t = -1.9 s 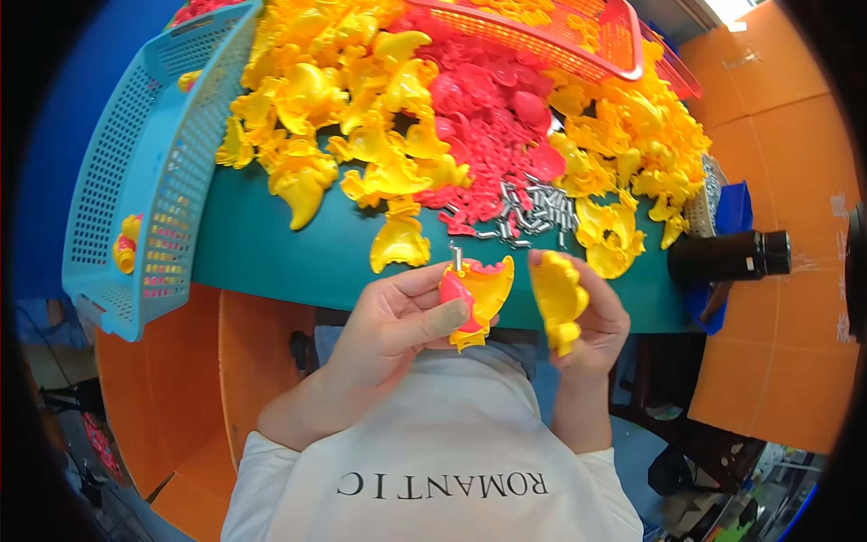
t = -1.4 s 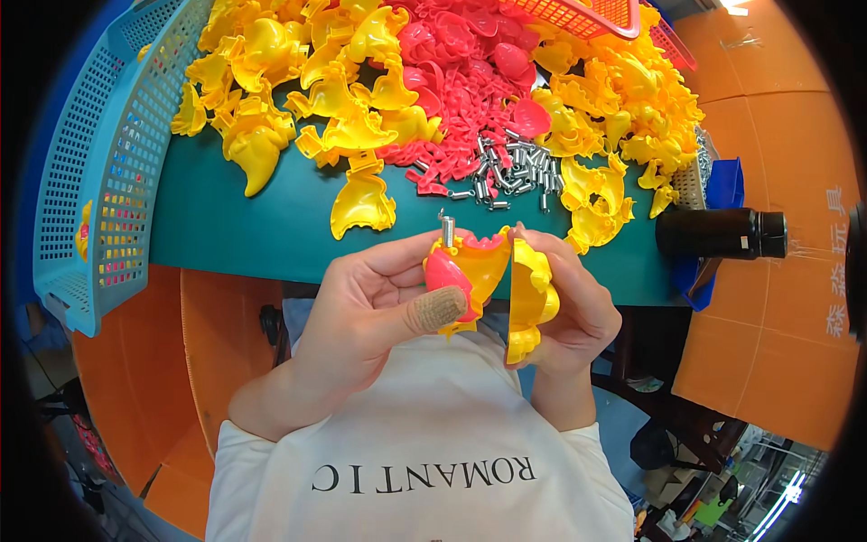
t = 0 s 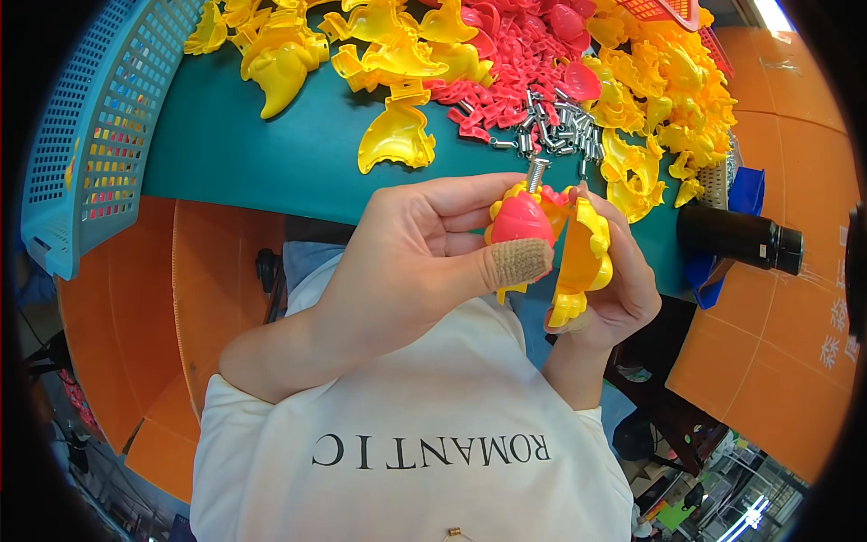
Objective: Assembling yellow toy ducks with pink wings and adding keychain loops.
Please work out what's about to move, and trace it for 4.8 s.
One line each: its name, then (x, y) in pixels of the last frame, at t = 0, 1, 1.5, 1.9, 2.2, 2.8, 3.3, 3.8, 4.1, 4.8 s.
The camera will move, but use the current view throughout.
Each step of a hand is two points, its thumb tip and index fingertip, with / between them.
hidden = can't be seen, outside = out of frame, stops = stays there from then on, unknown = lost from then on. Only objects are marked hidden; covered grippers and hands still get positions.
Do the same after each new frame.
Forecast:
yellow toy body with pink belly and spring: (523, 233) (551, 299) (561, 306) (558, 313) (547, 302) (496, 239) (495, 248) (486, 229) (463, 214) (490, 179)
yellow toy shell half: (583, 260) (597, 295) (605, 299) (609, 307) (594, 298) hidden hidden hidden hidden hidden
yellow plastic ring: hidden hidden hidden hidden hidden hidden hidden hidden (645, 144) (616, 187)
left hand: (536, 256)/(529, 183) (539, 349)/(584, 238) (543, 358)/(596, 250) (527, 373)/(606, 249) (529, 363)/(600, 243) (478, 262)/(516, 199) (485, 265)/(516, 212) (481, 260)/(501, 194) (500, 264)/(482, 163) (537, 247)/(521, 128)
right hand: (533, 337)/(604, 220) (590, 362)/(593, 243) (592, 370)/(601, 257) (564, 394)/(600, 254) (535, 373)/(586, 246) (486, 269)/(517, 217) (500, 267)/(512, 227) (503, 254)/(520, 213) (636, 139)/(640, 137) (619, 206)/(625, 165)

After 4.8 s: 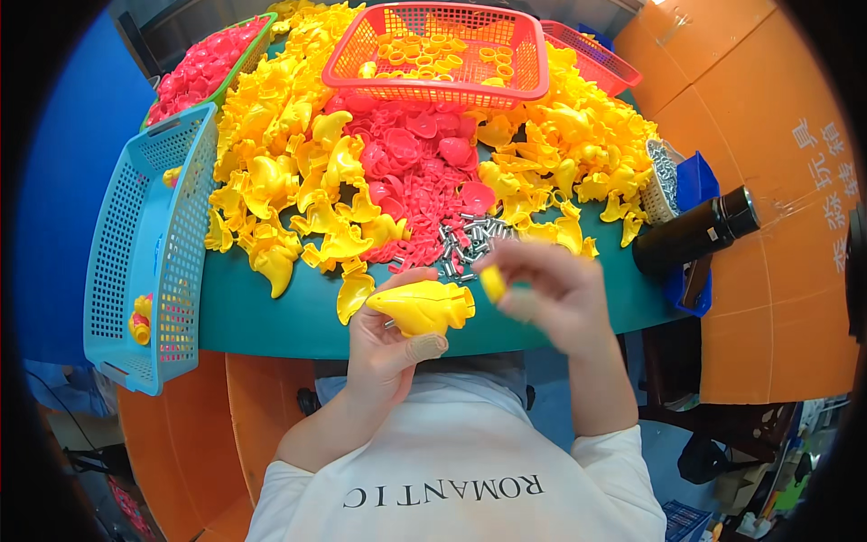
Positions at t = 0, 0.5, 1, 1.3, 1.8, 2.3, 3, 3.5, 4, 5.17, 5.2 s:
yellow toy body with pink belly and spring: (423, 308) (415, 348) (367, 344) (119, 311) (164, 209) hidden hidden hidden hidden hidden hidden
yellow plastic ring: (493, 283) (468, 339) (409, 327) hidden hidden hidden hidden hidden hidden hidden hidden
yellow toy shell half with tail: (354, 291) (354, 291) (354, 291) (354, 291) (359, 292) (371, 308) (443, 365) (436, 364) (386, 331) (402, 331) (402, 330)
metal spring with loop: hidden hidden hidden hidden (465, 278) (431, 281) (445, 339) (406, 318) (373, 300) (402, 298) (403, 297)
small pink ridged strip: hidden hidden hidden hidden hidden hidden hidden (402, 278) (410, 272) (410, 309) (411, 308)
left hand: (446, 347)/(424, 269) (448, 401)/(422, 315) (408, 380)/(358, 312) (127, 299)/(101, 303) (365, 305)/(334, 289) (355, 310)/(366, 286) (440, 350)/(457, 335) (436, 355)/(450, 342) (368, 312)/(388, 304) (398, 317)/(411, 302) (400, 317)/(411, 304)
right hand: (500, 296)/(496, 264) (464, 362)/(467, 332) (417, 365)/(418, 330) (543, 278)/(554, 248) (397, 324)/(392, 300) (444, 280)/(441, 269) (457, 329)/(455, 326) (448, 338)/(444, 327) (425, 277)/(423, 269) (420, 318)/(418, 310) (421, 318)/(418, 311)

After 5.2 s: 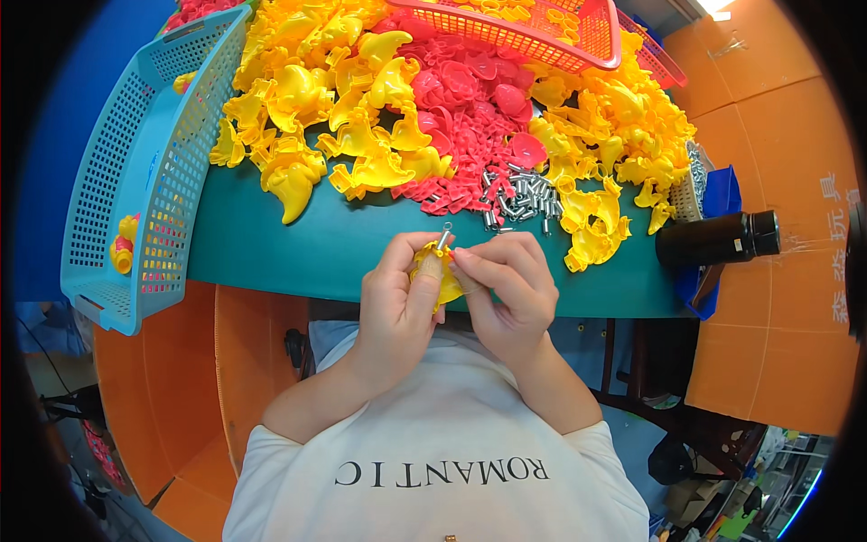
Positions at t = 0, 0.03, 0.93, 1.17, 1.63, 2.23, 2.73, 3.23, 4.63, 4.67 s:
yellow toy shell half with tail: (436, 276) (435, 275) (435, 271) (443, 246) (446, 248) (466, 258) (472, 267) (454, 265) (475, 269) (479, 270)
metal spring with loop: (443, 240) (444, 239) (424, 230) (425, 214) (421, 219) (463, 226) (468, 238) (432, 225) (458, 235) (462, 237)
small pink ridged strip: (452, 253) (453, 252) (448, 247) (447, 219) (452, 223) (481, 224) (485, 238) (459, 235) (483, 241) (487, 243)
pink oval belly piece: (526, 150) (526, 150) (528, 146) (537, 171) (480, 274) (470, 266) (466, 274) (428, 264) (455, 272) (460, 273)
yellow toy shell half: hidden hidden hidden hidden (588, 247) (588, 247) (588, 247) (584, 238) (533, 270) (533, 272)
left hand: (433, 260)/(447, 247) (435, 261)/(447, 248) (404, 237)/(440, 233) (409, 224)/(439, 212) (473, 278)/(440, 209) (425, 238)/(463, 220) (440, 247)/(469, 232) (400, 229)/(454, 244) (451, 258)/(473, 246) (456, 262)/(476, 248)
right hand: (456, 265)/(459, 256) (456, 266)/(459, 256) (542, 161)/(536, 144) (540, 197)/(542, 185) (501, 274)/(493, 271) (482, 285)/(485, 270) (468, 297)/(477, 286) (575, 237)/(584, 217) (515, 285)/(555, 247) (515, 287)/(555, 249)

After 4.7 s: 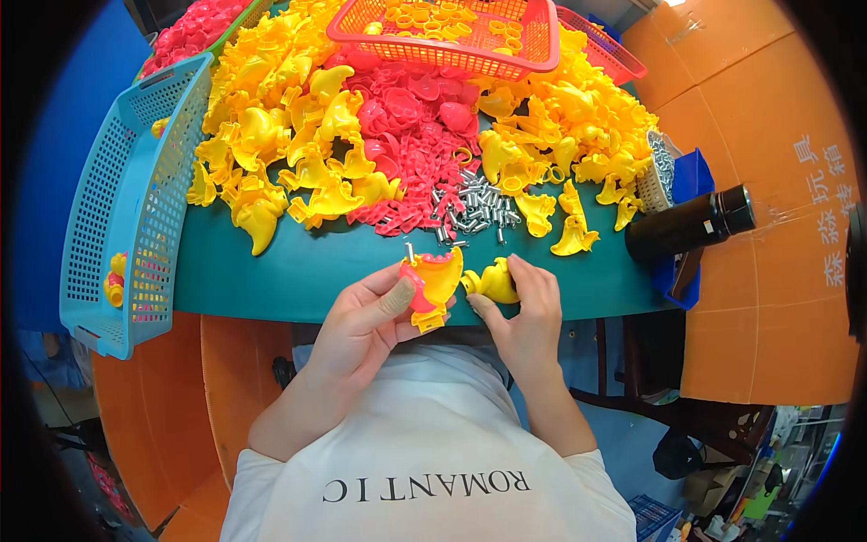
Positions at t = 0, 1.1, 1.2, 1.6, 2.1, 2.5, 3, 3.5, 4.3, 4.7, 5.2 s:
yellow toy shell half with tail: (433, 285) (453, 303) (454, 303) (452, 307) (463, 341) (460, 354) (472, 364) (462, 346) (470, 342) (468, 347) (421, 303)
metal spring with loop: (410, 253) (434, 267) (435, 267) (441, 271) (474, 293) (475, 312) (502, 335) (491, 313) (499, 301) (498, 306) (447, 306)
small pink ridged strip: (435, 257) (461, 276) (462, 274) (463, 278) (472, 295) (480, 309) (489, 328) (476, 311) (485, 300) (485, 302) (462, 300)
pink oval belly piece: (413, 289) (436, 312) (437, 312) (442, 316) (474, 348) (467, 367) (483, 385) (473, 365) (479, 358) (477, 363) (412, 309)
yellow toy shell half: (493, 282) (513, 319) (509, 320) (491, 323) (492, 334) (486, 350) (505, 364) (492, 344) (500, 338) (500, 343) hidden
left hand: (405, 278)/(431, 263) (435, 320)/(449, 273) (438, 321)/(449, 270) (444, 329)/(452, 271) (442, 366)/(459, 291) (443, 384)/(460, 309) (457, 401)/(471, 325) (448, 383)/(462, 311) (457, 390)/(466, 302) (454, 392)/(467, 298) (427, 332)/(432, 274)
right hand: (479, 299)/(515, 258) (489, 383)/(519, 275) (485, 383)/(518, 279) (465, 370)/(500, 286) (458, 380)/(496, 306) (467, 408)/(492, 328) (512, 426)/(497, 327) (503, 408)/(492, 318) (510, 403)/(504, 307) (477, 420)/(496, 307) (442, 332)/(448, 285)

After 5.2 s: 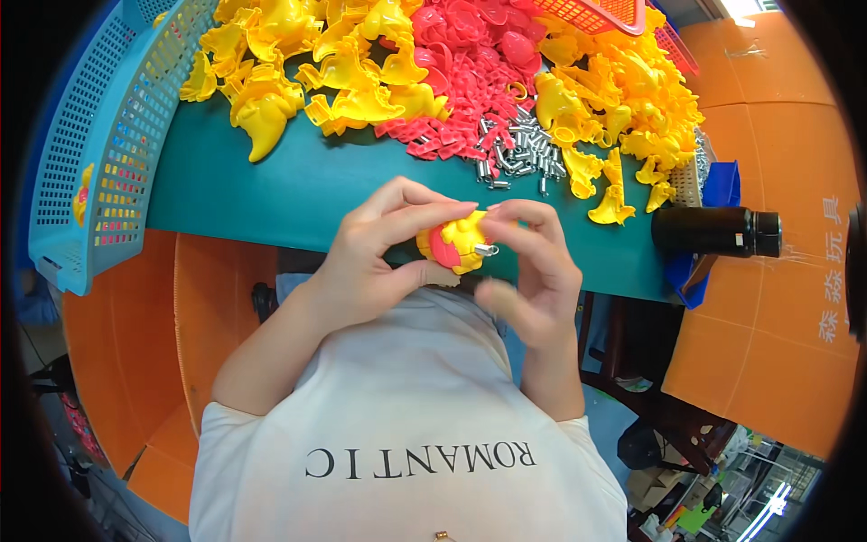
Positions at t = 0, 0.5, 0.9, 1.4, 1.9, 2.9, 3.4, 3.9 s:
yellow toy shell half with tail: (454, 243) (451, 231) (448, 234) (420, 193) (437, 221) hidden hidden hidden
metal spring with loop: (485, 251) (451, 240) (444, 235) (361, 183) (372, 215) hidden hidden hidden
small pink ridged strip: (514, 249) (485, 242) (467, 238) hidden hidden hidden hidden hidden
pink oval belly piece: (442, 248) (430, 240) (421, 234) hidden hidden hidden hidden hidden
yellow plastic ring: hidden hidden hidden (577, 130) (511, 247) hidden hidden hidden
yellow toy shell half with tail: hidden hidden hidden hidden hidden hidden (395, 247) (442, 264)
left hand: (452, 277)/(475, 210) (438, 260)/(449, 212) (449, 267)/(448, 212) (418, 221)/(402, 144) (431, 278)/(431, 163) (95, 131)/(76, 119) (401, 226)/(414, 210) (447, 247)/(457, 238)
right hand: (471, 280)/(495, 227) (430, 256)/(454, 215) (461, 255)/(467, 217) (573, 147)/(578, 141) (494, 272)/(522, 224) (382, 147)/(388, 111) (475, 229)/(477, 202) (510, 212)/(514, 199)

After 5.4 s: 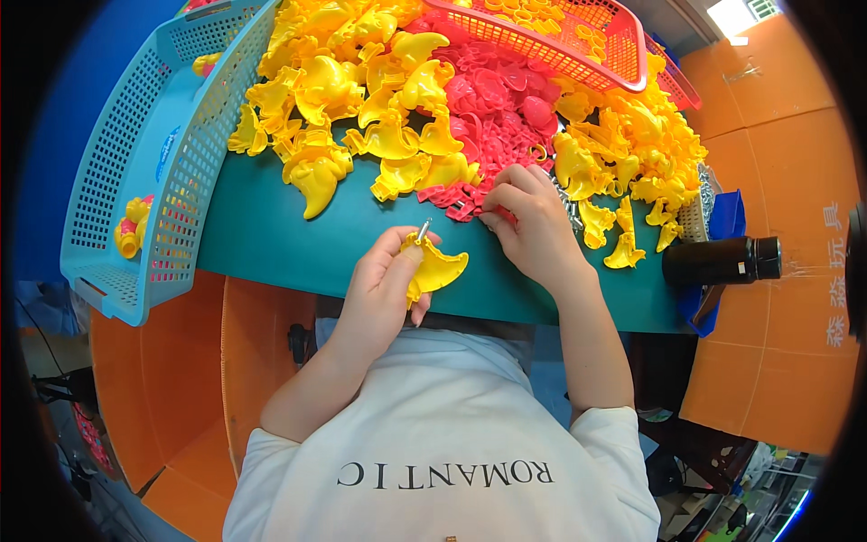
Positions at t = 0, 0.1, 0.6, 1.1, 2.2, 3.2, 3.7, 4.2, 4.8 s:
yellow toy shell half with tail: (433, 268) (430, 264) (427, 261) (427, 264) (434, 254) (480, 260) (476, 271) stops
metal spring with loop: (423, 232) (419, 226) (424, 224) (419, 234) (422, 221) (477, 220) (486, 235) stops
small pink ridged strip: (485, 213) (510, 215) (480, 234) (446, 255) (450, 244) (498, 230) (500, 232) stops
pink oval belly piece: (536, 112) (536, 112) (536, 112) (536, 112) (536, 111) (530, 295) (481, 279) (469, 284) (467, 289)
left hand: (416, 247)/(435, 245) (414, 243)/(433, 238) (420, 240)/(434, 232) (431, 251)/(428, 241) (433, 234)/(434, 232) (437, 225)/(480, 220) (450, 246)/(480, 228) (446, 248)/(477, 233) (445, 254)/(475, 227)
right hand: (492, 215)/(493, 206) (490, 215)/(493, 206) (445, 248)/(441, 239) (461, 236)/(455, 224) (521, 140)/(531, 139) (552, 295)/(542, 269) (488, 295)/(498, 255) (476, 302)/(484, 269) (484, 305)/(494, 269)

